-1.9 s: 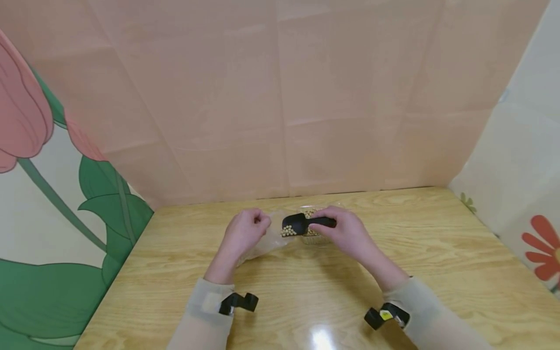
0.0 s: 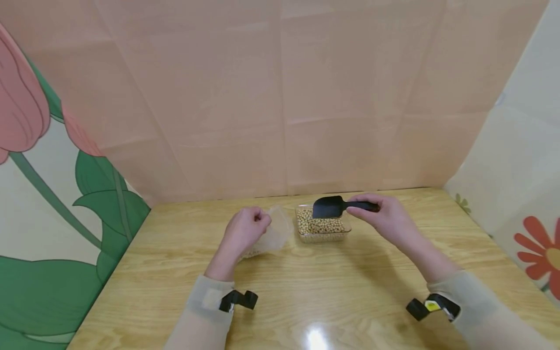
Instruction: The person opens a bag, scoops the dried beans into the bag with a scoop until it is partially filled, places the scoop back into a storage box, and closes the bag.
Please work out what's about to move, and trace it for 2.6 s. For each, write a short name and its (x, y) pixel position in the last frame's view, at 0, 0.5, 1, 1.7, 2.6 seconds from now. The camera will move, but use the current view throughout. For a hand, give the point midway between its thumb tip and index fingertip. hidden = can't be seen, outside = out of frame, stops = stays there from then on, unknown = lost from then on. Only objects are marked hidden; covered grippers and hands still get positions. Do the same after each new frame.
black plastic scoop: (338, 206) (350, 204) (353, 204) (349, 204) (340, 210)
right hand: (358, 206) (369, 204) (371, 202) (365, 201) (355, 208)

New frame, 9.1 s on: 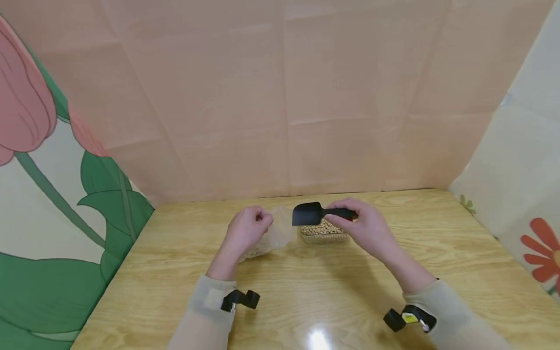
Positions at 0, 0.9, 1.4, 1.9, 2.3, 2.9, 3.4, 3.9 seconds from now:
black plastic scoop: (317, 213) (352, 209) (355, 211) (352, 216) (348, 218) (342, 221) (338, 222) (338, 222)
right hand: (337, 215) (371, 208) (373, 208) (368, 212) (363, 215) (356, 219) (353, 221) (352, 221)

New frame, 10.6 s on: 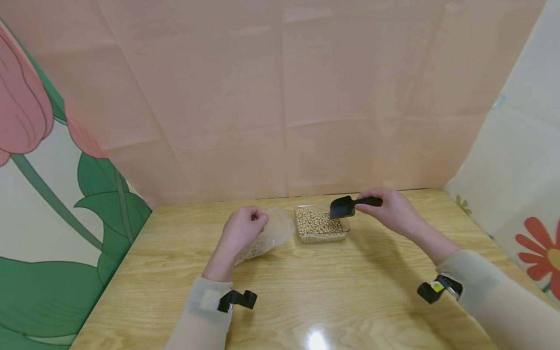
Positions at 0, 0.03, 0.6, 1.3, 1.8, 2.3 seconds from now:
black plastic scoop: (350, 205) (350, 205) (348, 209) (341, 213) (338, 215) (335, 217)
right hand: (367, 203) (367, 203) (364, 206) (357, 210) (354, 213) (351, 216)

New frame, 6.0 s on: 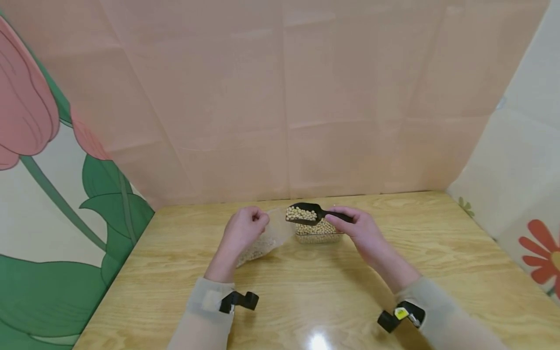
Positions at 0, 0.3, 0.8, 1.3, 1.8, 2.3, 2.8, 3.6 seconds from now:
black plastic scoop: hidden (308, 216) (299, 220) (298, 222) (298, 223) (297, 224) (296, 224) (324, 212)

